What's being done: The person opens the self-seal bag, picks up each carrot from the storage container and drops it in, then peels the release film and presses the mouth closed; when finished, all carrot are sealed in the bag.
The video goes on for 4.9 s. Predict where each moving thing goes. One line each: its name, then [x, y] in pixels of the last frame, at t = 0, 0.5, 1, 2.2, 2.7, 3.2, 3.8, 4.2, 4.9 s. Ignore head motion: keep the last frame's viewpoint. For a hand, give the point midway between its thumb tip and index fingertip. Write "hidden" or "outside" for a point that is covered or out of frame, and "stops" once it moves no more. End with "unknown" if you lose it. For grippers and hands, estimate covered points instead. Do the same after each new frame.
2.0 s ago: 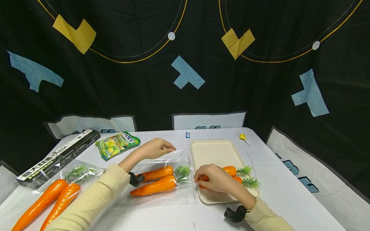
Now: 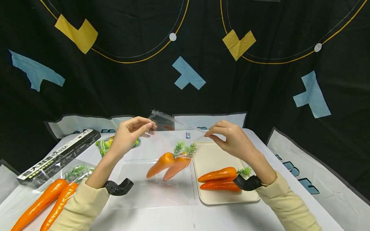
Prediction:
clear bag with two carrots: [168, 154] [160, 153] [158, 157] [160, 160] [157, 160] [155, 160] [151, 158] [151, 157] [154, 155]
thin release film strip: [180, 123] [181, 124] [184, 131] [189, 135] [187, 134] [196, 133] [214, 136] [221, 137] [240, 138]
left hand: [149, 125] [148, 123] [150, 126] [155, 132] [147, 131] [144, 129] [141, 128] stops
right hand: [204, 137] [199, 144] [183, 132] [174, 122] [190, 123] [211, 131] [234, 133] [243, 132] [257, 134]

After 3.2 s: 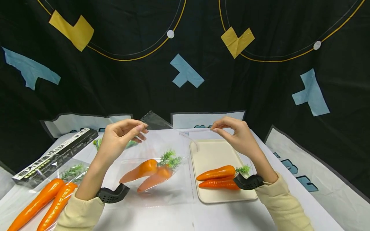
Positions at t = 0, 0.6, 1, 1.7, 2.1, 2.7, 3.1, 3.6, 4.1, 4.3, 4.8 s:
thin release film strip: [194, 132] [212, 135] [219, 136] [239, 137] [251, 134] [265, 136] [267, 145] [262, 161] [260, 166] stops
right hand: [209, 130] [233, 132] [242, 131] [256, 133] [266, 134] [279, 136] [272, 144] [264, 160] [261, 169] [258, 164] [228, 151]

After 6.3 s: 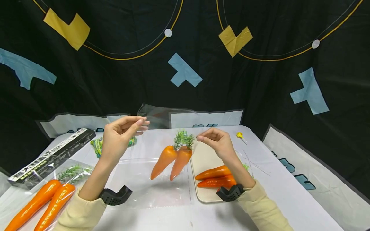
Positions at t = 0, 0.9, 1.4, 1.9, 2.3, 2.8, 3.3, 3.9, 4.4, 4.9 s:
clear bag with two carrots: [164, 146] [163, 159] [164, 163] [166, 163] [164, 163] [165, 165] [156, 165] [122, 178] [103, 183] [101, 191]
left hand: [140, 121] [134, 134] [132, 137] [131, 136] [136, 139] [137, 140] [124, 138] [89, 144] [83, 147] [89, 156]
right hand: [195, 138] [192, 137] [193, 141] [193, 142] [190, 144] [191, 144] [183, 141] [150, 146] [135, 151] [135, 159]

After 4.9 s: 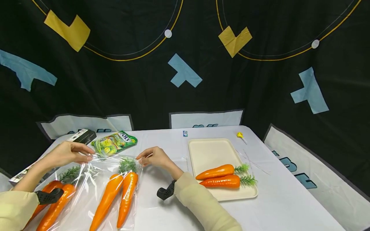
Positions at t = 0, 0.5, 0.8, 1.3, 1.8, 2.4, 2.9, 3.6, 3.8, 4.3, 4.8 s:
empty clear self-seal bag: [152, 183] [152, 183] [152, 183] [152, 183] [152, 183] [154, 182] [155, 182] [153, 179] [152, 176] [151, 173] [153, 165]
left hand: [90, 157] [93, 161] [94, 156] [129, 157] [165, 173] [173, 179] [173, 168] [164, 155] [162, 153] [162, 146] [161, 136]
right hand: [136, 159] [137, 162] [142, 159] [163, 159] [184, 158] [187, 159] [186, 159] [187, 153] [187, 154] [189, 151] [193, 147]

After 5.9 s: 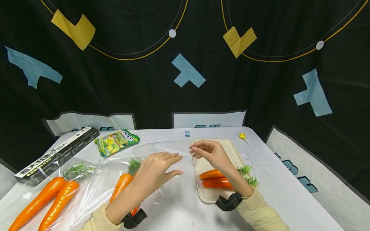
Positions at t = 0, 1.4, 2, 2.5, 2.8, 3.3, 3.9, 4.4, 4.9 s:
empty clear self-seal bag: [159, 171] [160, 177] [162, 179] [162, 181] [162, 182] [162, 183] [173, 186] [174, 186] [180, 187]
left hand: [178, 165] [180, 153] [181, 153] [181, 153] [182, 153] [180, 149] [189, 160] [187, 164] [185, 164]
right hand: [188, 148] [187, 151] [189, 153] [187, 153] [186, 151] [192, 151] [191, 151] [193, 151] [198, 156]

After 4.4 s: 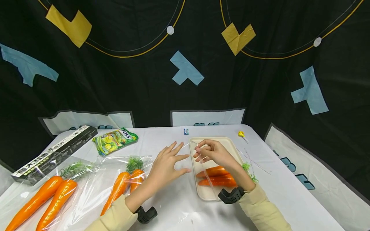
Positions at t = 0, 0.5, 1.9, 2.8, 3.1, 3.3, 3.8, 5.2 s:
empty clear self-seal bag: [172, 184] [179, 185] [183, 191] [182, 189] [177, 184] [173, 180] [163, 170] [148, 171]
left hand: [186, 162] [183, 163] [199, 180] [192, 178] [189, 169] [186, 163] [177, 154] [153, 155]
right hand: [192, 149] [196, 154] [211, 159] [210, 160] [212, 158] [211, 155] [207, 149] [199, 154]

